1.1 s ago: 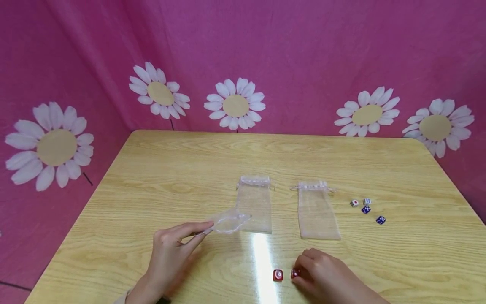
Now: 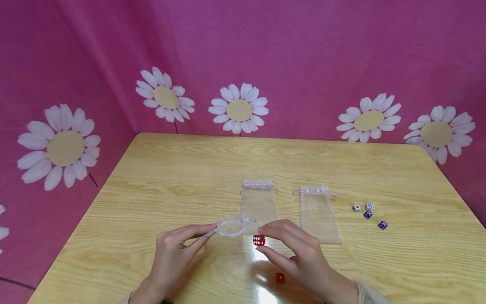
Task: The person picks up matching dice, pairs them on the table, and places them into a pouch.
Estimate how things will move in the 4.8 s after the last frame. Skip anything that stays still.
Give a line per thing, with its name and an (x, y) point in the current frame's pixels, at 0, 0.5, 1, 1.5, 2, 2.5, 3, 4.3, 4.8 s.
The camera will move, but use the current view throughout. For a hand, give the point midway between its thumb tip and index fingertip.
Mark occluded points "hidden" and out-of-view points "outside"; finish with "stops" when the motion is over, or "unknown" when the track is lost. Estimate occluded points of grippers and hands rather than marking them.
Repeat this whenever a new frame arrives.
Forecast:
red die: (259, 240) (243, 231) (238, 232) (223, 226) (222, 226) (223, 226) hidden (226, 229) (227, 229)
red die: (280, 278) (280, 278) (280, 278) (280, 278) (280, 278) (280, 278) (280, 278) (279, 277) (267, 271)
right hand: (261, 238) (246, 229) (240, 228) (240, 227) (242, 225) (256, 229) (273, 246) (278, 275) (266, 271)

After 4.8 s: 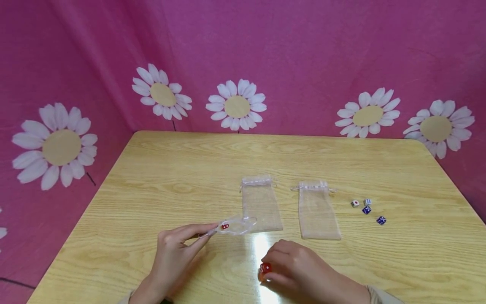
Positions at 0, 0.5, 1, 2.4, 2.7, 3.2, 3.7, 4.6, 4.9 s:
sheer white drawstring pouch: (235, 226) (233, 226) (229, 226) (223, 219) (221, 221) (219, 221) (219, 221) (220, 216) (219, 214)
red die: (265, 268) (251, 237) (239, 227) (225, 221) (225, 221) (225, 223) stops
left hand: (219, 226) (219, 225) (219, 225) (212, 220) (210, 218) (206, 214) (199, 209) (190, 203) (185, 200)
right hand: (264, 268) (253, 236) (241, 224) (241, 206) (240, 206) (242, 206) (245, 204) (249, 199) (255, 196)

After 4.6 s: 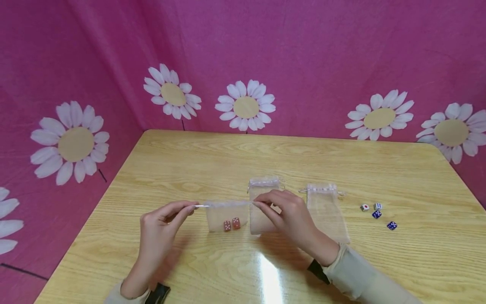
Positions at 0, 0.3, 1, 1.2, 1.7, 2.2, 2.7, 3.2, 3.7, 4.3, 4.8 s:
sheer white drawstring pouch: (228, 216) (227, 214) (224, 208) (224, 211) (209, 212) (209, 210) (213, 203) stops
red die: (227, 225) (225, 227) (224, 217) (224, 221) (212, 220) stops
red die: (236, 223) (235, 225) (231, 217) (232, 221) (220, 221) (220, 223) (220, 218) stops
left hand: (199, 202) (194, 199) (180, 192) (176, 192) (164, 191) (170, 183) (182, 168) (186, 170) (188, 171) (190, 167) (230, 180)
right hand: (257, 200) (263, 197) (270, 193) (268, 194) (259, 198) (254, 190) (254, 178) (254, 178) (253, 177) (258, 181) (269, 194)

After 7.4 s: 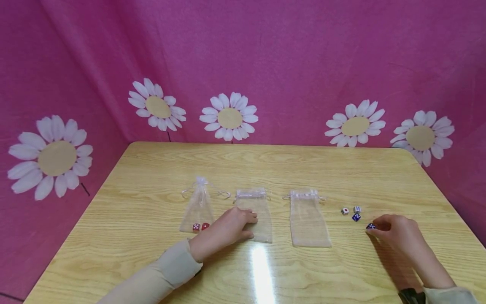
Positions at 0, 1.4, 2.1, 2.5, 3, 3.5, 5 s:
blue die: (371, 227) (346, 217) (314, 229) (289, 246) (268, 282) (265, 290) (267, 292)
right hand: (367, 225) (344, 215) (313, 228) (287, 245) (266, 279) (265, 286) (323, 223)

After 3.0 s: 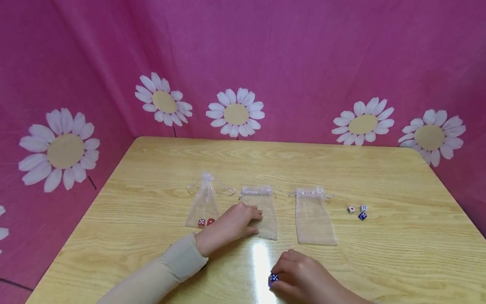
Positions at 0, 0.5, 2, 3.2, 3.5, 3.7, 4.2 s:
right hand: (272, 276) (270, 283) (330, 222) (360, 216) (358, 215) (358, 214) (351, 215)

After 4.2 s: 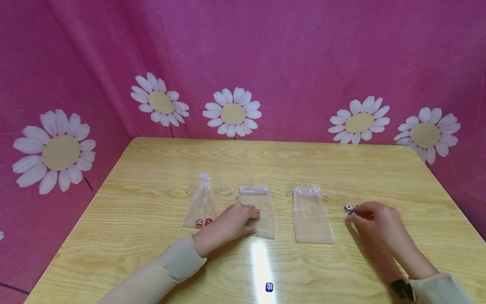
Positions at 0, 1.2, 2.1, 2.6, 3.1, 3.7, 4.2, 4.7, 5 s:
sheer white drawstring pouch: (260, 211) (260, 211) (260, 211) (257, 216) (257, 218) (260, 219) (268, 217) (274, 225) (278, 230)
blue die: (352, 214) (295, 261) (277, 286) stops
left hand: (261, 221) (261, 221) (261, 222) (256, 229) (251, 226) (259, 219) (260, 221) (269, 233) (273, 240)
right hand: (348, 213) (293, 260) (277, 282) (276, 284) (280, 265) (285, 232) (289, 217) (290, 212) (286, 212)

